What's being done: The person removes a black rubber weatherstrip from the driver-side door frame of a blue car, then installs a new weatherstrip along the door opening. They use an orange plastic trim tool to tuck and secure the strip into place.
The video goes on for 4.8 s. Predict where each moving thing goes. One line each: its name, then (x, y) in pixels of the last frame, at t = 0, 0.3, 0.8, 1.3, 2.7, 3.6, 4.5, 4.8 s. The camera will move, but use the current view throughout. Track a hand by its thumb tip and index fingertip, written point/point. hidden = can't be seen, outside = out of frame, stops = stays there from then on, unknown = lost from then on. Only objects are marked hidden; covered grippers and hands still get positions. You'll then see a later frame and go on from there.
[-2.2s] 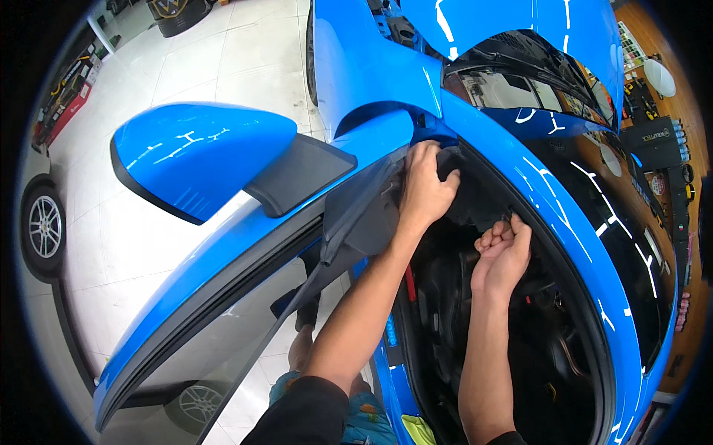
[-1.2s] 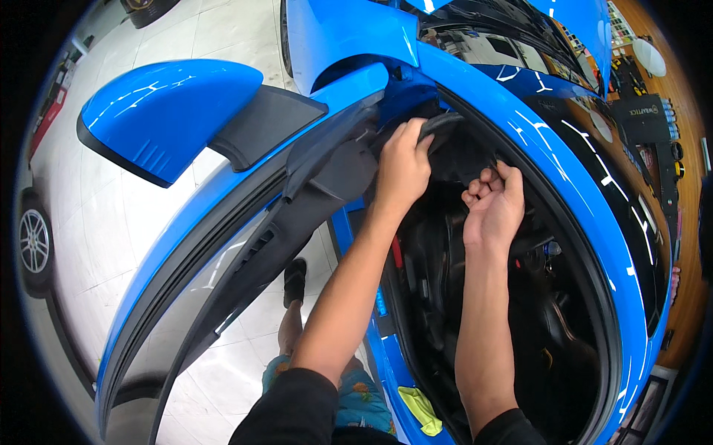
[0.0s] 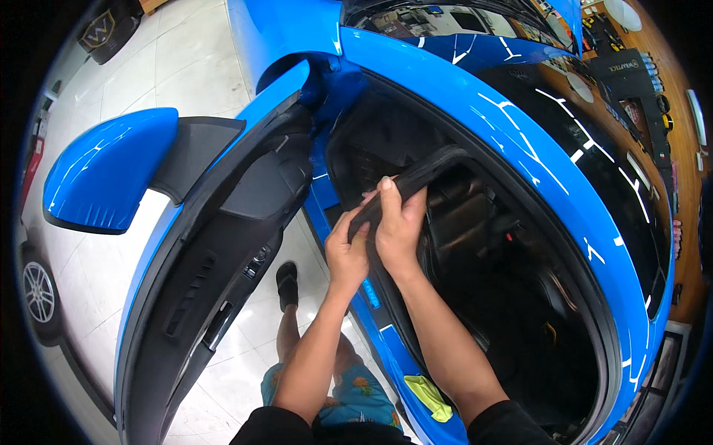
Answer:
black rubber weatherstrip: (423, 170) (412, 138) (418, 131) (439, 91) (399, 121) (480, 316) (483, 227) (485, 218)
left hand: (365, 223)/(363, 207) (355, 155)/(348, 144) (353, 151)/(352, 141) (348, 149)/(340, 135) (361, 180)/(358, 168) (364, 364)/(364, 357) (345, 211)/(329, 210) (332, 191)/(319, 192)
right hand: (387, 182)/(389, 179) (379, 159)/(397, 139) (578, 281)/(550, 254) (602, 313)/(574, 288) (458, 266)/(465, 227) (410, 368)/(403, 349) (562, 290)/(539, 282) (563, 287)/(542, 278)

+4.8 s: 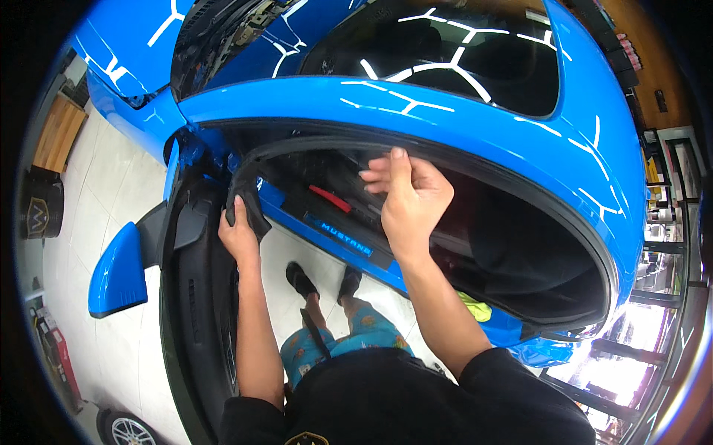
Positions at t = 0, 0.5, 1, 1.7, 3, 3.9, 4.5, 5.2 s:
black rubber weatherstrip: (329, 142) (311, 137) (317, 130) (329, 124) (300, 132) (354, 139) stops
left hand: (238, 199)/(238, 203) (228, 210)/(230, 213) (229, 208)/(228, 207) (229, 215)/(229, 214) (260, 164)/(223, 173) (297, 127)/(323, 121) (304, 129)/(321, 124) (304, 123)/(326, 117)
right hand: (395, 151)/(379, 156) (378, 175)/(370, 147) (418, 177)/(404, 148) (472, 189)/(447, 155) (344, 129)/(346, 129) (411, 145)/(412, 145) (413, 152)/(408, 159) (395, 146)/(410, 140)

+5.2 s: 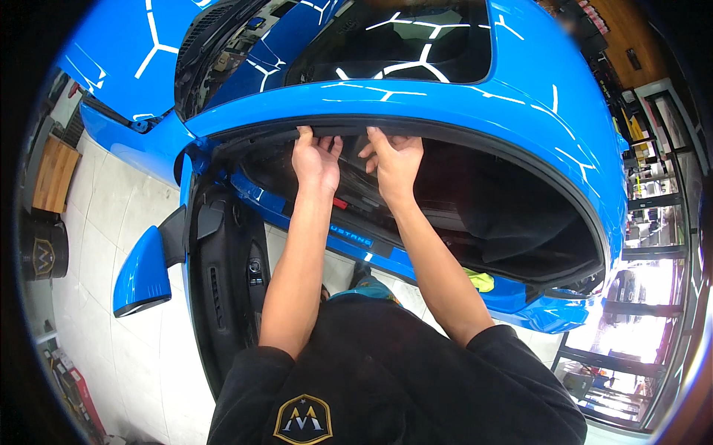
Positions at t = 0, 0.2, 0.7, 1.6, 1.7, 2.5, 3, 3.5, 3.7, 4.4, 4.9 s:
black rubber weatherstrip: (343, 129) (339, 128) (360, 166) (460, 227) (465, 228) (493, 171) (516, 193) (544, 240) (532, 261) (529, 257) (512, 274)
left hand: (298, 123)/(315, 117) (298, 122)/(314, 116) (331, 187)/(347, 179) (393, 253)/(404, 245) (396, 256)/(407, 249) (510, 193)/(497, 175) (504, 213)/(500, 202) (468, 280)/(476, 262) (450, 300)/(459, 282) (566, 251)/(559, 231) (553, 257)/(554, 245)
right hand: (372, 128)/(384, 123) (371, 126)/(383, 121) (393, 152)/(386, 135) (425, 227)/(420, 230) (425, 229)/(421, 232) (382, 247)/(372, 238) (542, 211)/(517, 197) (532, 237)/(534, 236) (513, 268)/(517, 265) (493, 268)/(496, 266) (480, 273)/(482, 271)

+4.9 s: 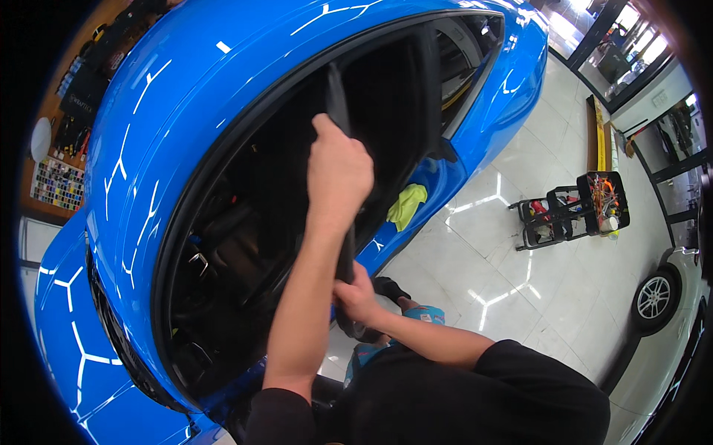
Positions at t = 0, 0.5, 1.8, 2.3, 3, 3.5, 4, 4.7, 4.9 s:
black rubber weatherstrip: (346, 239) (419, 154) (472, 223) (478, 246) (409, 271) (414, 249) (391, 272) (358, 307) (407, 263)
left hand: (348, 141)/(331, 130) (422, 206)/(406, 185) (436, 282)/(433, 262) (438, 293)/(433, 276) (371, 307)/(364, 291) (374, 293)/(363, 282) (347, 383)/(346, 383) (223, 395)/(225, 393) (212, 396)/(212, 393)
right hand: (330, 283)/(332, 276) (379, 299)/(380, 291) (386, 330)/(385, 319) (395, 320)/(394, 305) (469, 210)/(461, 205) (439, 209)/(452, 189) (428, 229)/(434, 200) (377, 312)/(368, 304) (403, 294)/(396, 286)

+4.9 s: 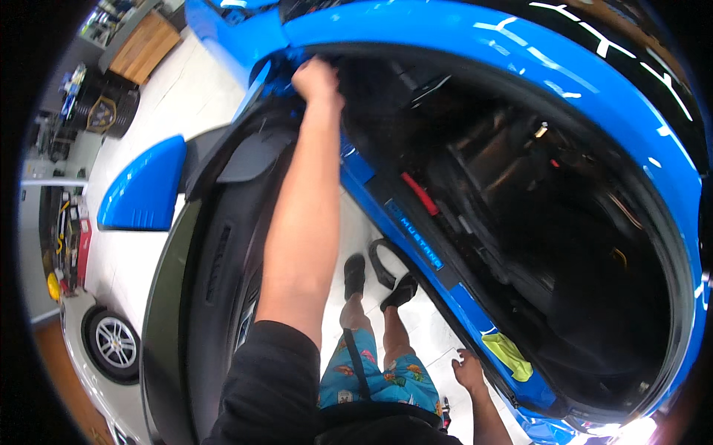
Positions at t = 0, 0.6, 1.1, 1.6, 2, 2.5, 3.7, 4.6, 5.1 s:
orange plastic trim tool: hidden hidden hidden outside outside outside outside (372, 162) (329, 58)
left hand: (317, 57)/(322, 58) (314, 57)/(293, 56) (373, 153)/(354, 142) (373, 354)/(372, 349) (456, 380)/(451, 375) (410, 434)/(399, 427) outside (358, 221)/(343, 204) (352, 290)/(344, 270)
right hand: (455, 360)/(460, 349) (413, 407)/(418, 401) (407, 443)/(406, 439) outside outside outside outside (381, 181)/(377, 194) (327, 67)/(320, 83)

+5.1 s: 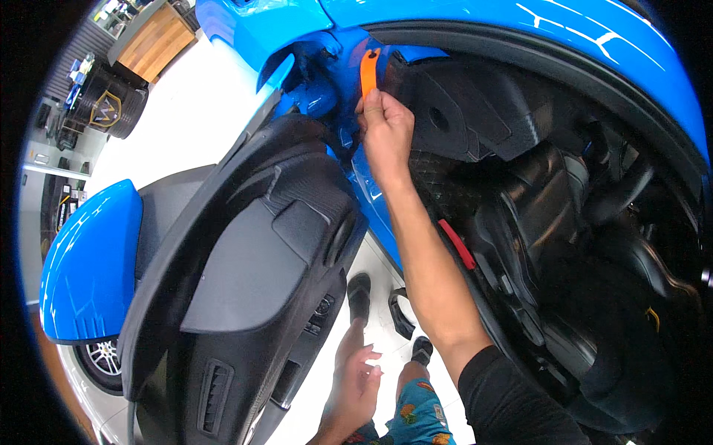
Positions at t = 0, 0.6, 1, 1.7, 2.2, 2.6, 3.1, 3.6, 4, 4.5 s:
orange plastic trim tool: (369, 78) (379, 80) (374, 77) (378, 85) (390, 86) (393, 84) (383, 72) (403, 84) (395, 85) (412, 81)
left hand: (378, 371)/(369, 347) (407, 345)/(410, 320) (382, 71)/(359, 73) (379, 62)/(382, 71) (376, 56)/(376, 62) (380, 58)/(377, 61) (385, 54)/(381, 69) (380, 54)/(390, 62) (376, 54)/(378, 58) (390, 52)/(390, 53)
right hand: (370, 90)/(358, 110) (381, 93)/(370, 114) (369, 108)/(362, 122) (386, 105)/(380, 118) (395, 94)/(392, 108) (395, 94)/(390, 105) (385, 99)/(376, 110) (409, 91)/(406, 114) (401, 91)/(395, 108) (398, 101)/(400, 101)

